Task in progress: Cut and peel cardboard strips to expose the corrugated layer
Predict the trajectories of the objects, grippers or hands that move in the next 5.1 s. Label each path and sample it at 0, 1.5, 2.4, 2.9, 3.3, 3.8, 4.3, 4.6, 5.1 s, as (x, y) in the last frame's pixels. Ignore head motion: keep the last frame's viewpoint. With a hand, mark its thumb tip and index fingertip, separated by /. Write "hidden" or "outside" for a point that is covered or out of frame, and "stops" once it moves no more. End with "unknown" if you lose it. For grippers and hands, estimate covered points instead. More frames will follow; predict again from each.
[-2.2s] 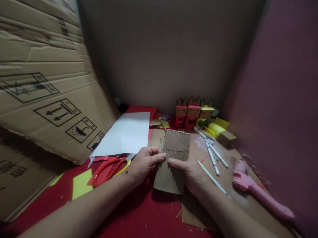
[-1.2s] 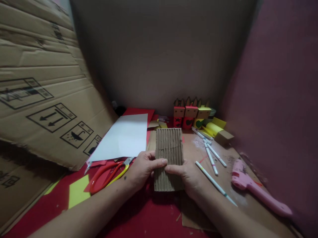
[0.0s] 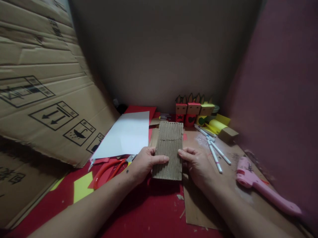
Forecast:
small corrugated cardboard strip: (169, 151) (171, 162) (175, 169) (169, 182) (165, 177) (167, 181) (168, 170) (170, 165) (181, 147)
left hand: (170, 160)/(173, 155) (176, 173)/(178, 161) (179, 179)/(180, 173) (178, 170)/(177, 173) (172, 162)/(173, 164) (169, 154)/(171, 154) (165, 148)/(162, 157) (167, 152)/(159, 163) (163, 152)/(169, 138)
right hand: (178, 151)/(180, 156) (177, 153)/(174, 151) (182, 145)/(179, 143) (178, 150)/(173, 148) (175, 153)/(168, 151) (169, 164)/(165, 161) (169, 162)/(163, 156) (169, 161)/(164, 157) (179, 150)/(177, 142)

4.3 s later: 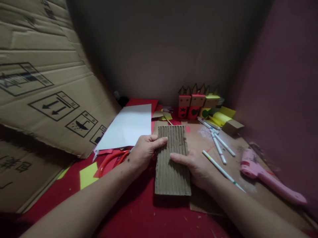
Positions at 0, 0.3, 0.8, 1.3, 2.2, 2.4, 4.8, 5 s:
small corrugated cardboard strip: (172, 160) (175, 156) (188, 138) (185, 140) (180, 139) (174, 144) outside outside
left hand: (169, 139)/(166, 147) (171, 143)/(163, 153) (167, 143)/(173, 129) (174, 156)/(180, 155) (170, 148)/(175, 145) (162, 136)/(164, 127) unknown
right hand: (173, 153)/(166, 147) (173, 152)/(168, 148) (183, 141)/(181, 133) (182, 152)/(179, 135) (181, 156)/(174, 137) (175, 157)/(169, 141) (158, 178)/(156, 141) (111, 206)/(98, 155)

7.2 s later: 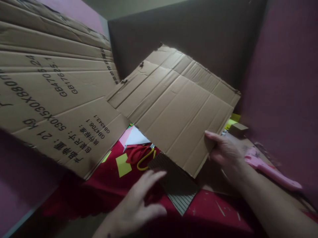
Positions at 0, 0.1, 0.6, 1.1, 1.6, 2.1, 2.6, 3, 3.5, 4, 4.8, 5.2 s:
small corrugated cardboard strip: (178, 186) (178, 186) (181, 183) (185, 179) (197, 162) (200, 166) stops
cardboard sheet with handling symbols: (176, 106) (176, 105) (172, 116) (147, 143) (156, 152) (157, 153) (157, 154) (158, 153) (158, 153) (157, 152) stops
left hand: (165, 204)/(165, 172) (169, 219)/(173, 181) unknown
right hand: (205, 134)/(207, 128) (205, 134)/(206, 128) (202, 137)/(200, 131) (193, 145)/(187, 143) (189, 143)/(181, 146) (194, 137)/(182, 143) (200, 137)/(184, 140) (190, 154)/(183, 149) (189, 155)/(183, 147) (189, 155)/(183, 147) (189, 151)/(182, 148) (188, 150)/(181, 150)

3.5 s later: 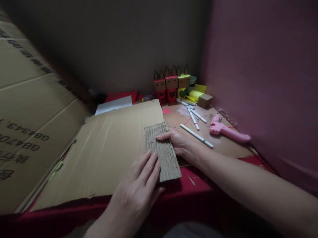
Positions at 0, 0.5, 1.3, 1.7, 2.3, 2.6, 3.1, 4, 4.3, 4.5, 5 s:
cardboard sheet with handling symbols: (117, 149) (116, 148) (115, 149) (115, 146) (117, 147) (116, 146) (119, 144) (115, 143) (115, 144) (115, 143) (112, 141)
left hand: (159, 182)/(162, 164) (164, 180)/(173, 166) (161, 185)/(172, 169) (157, 182)/(173, 168) (158, 181)/(173, 167) (158, 182)/(173, 167) (156, 182)/(172, 168) (151, 203)/(160, 190) (140, 215)/(151, 202) (143, 210)/(150, 198) (145, 198)/(149, 184)
right hand: (157, 141)/(150, 133) (157, 140)/(150, 133) (156, 136)/(148, 135) (156, 136)/(147, 137) (156, 134)/(148, 137) (155, 133)/(149, 134) (156, 140)/(149, 139) stops

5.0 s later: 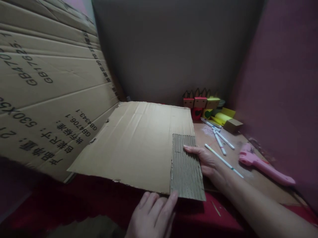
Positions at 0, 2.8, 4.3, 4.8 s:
cardboard sheet with handling symbols: (145, 143) (141, 138) (145, 141) (146, 141)
light blue pen: hidden (116, 155) (169, 145) (168, 131)
left hand: (168, 208)/(175, 193) (149, 178)/(149, 181) (177, 162)/(172, 167) (177, 148)/(172, 151)
right hand: (182, 150)/(179, 149) (183, 147)/(180, 146) (183, 149)/(174, 143) (182, 149)/(174, 143)

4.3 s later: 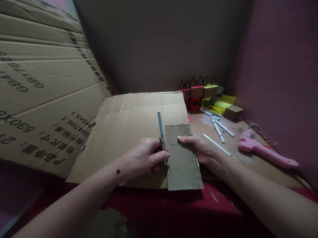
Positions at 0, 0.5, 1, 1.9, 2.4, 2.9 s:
light blue pen: (162, 138) (160, 124) (157, 113) (160, 142) (160, 133) (155, 109)
left hand: (171, 153)/(167, 158) (170, 140)/(166, 144) (166, 126)/(164, 128) (171, 164)/(166, 171) (169, 147)/(167, 152) (165, 122)/(162, 124)

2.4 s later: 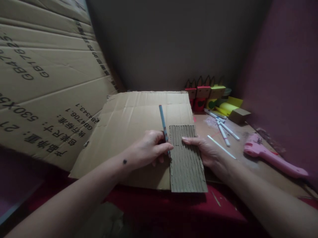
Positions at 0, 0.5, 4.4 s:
small corrugated cardboard strip: (186, 158) (186, 159) (188, 142)
cardboard sheet with handling symbols: (143, 136) (142, 137) (150, 109)
light blue pen: (165, 131) (161, 107) hidden
left hand: (174, 146)/(171, 151) (170, 120)/(167, 122) (113, 146)/(112, 147)
right hand: (182, 140)/(174, 136) (182, 142)/(174, 137) (190, 126)/(188, 122)

